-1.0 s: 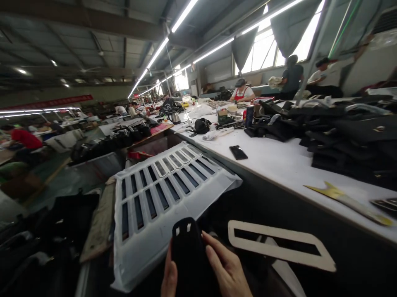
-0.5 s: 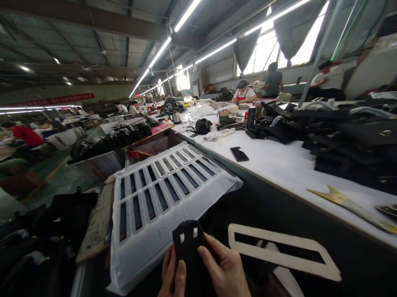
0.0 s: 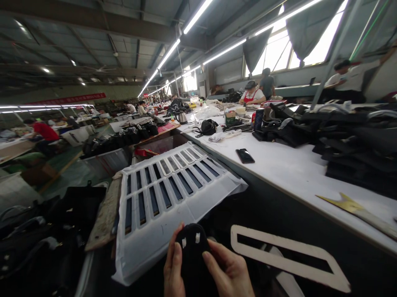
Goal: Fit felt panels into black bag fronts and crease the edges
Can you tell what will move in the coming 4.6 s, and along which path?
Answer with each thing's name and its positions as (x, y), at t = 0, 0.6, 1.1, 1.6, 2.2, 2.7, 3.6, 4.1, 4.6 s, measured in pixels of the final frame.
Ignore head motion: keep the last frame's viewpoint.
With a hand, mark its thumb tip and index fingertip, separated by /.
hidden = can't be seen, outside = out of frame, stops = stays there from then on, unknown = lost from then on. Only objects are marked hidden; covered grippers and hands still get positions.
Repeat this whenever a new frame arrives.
black bag with metal fittings: (194, 261) (192, 263) (195, 266) (195, 270) (201, 263) (199, 269) (194, 265) (197, 262) (198, 260)
left hand: (174, 242)/(180, 228) (172, 242)/(190, 230) (173, 245)/(194, 239) (168, 241)/(190, 246) (185, 235)/(191, 235) (184, 235)/(188, 236) (183, 233)/(186, 231) (189, 249)/(182, 230) (188, 248)/(184, 231)
right hand: (204, 252)/(198, 240) (202, 245)/(196, 222) (205, 257)/(196, 257) unknown

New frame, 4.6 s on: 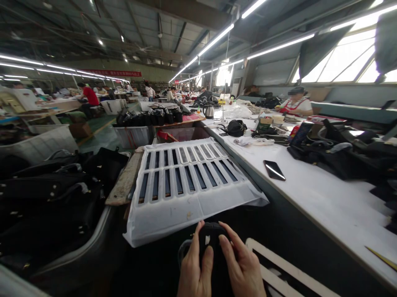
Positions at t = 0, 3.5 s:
black bag with metal fittings: (215, 260) (200, 255)
left hand: (207, 245)/(202, 224) (189, 254)/(181, 240)
right hand: (221, 239)/(219, 224) (214, 251)/(215, 249)

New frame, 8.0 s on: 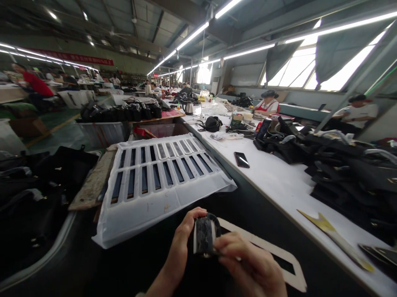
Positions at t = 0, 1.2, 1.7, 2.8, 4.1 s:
black bag with metal fittings: (205, 252) (205, 246) (204, 239) (192, 253) (193, 254)
left hand: (192, 218)/(206, 216) (197, 220)/(196, 210) (198, 219)/(195, 210) (195, 216)/(191, 214) (191, 211)/(188, 211)

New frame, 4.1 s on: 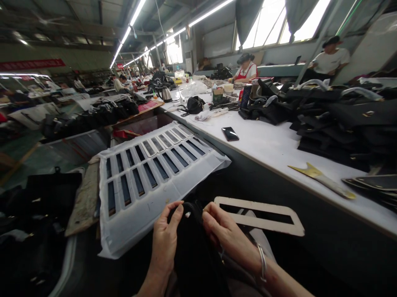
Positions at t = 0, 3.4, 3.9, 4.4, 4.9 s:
black bag with metal fittings: (194, 247) hidden (189, 240) (186, 243) (196, 244)

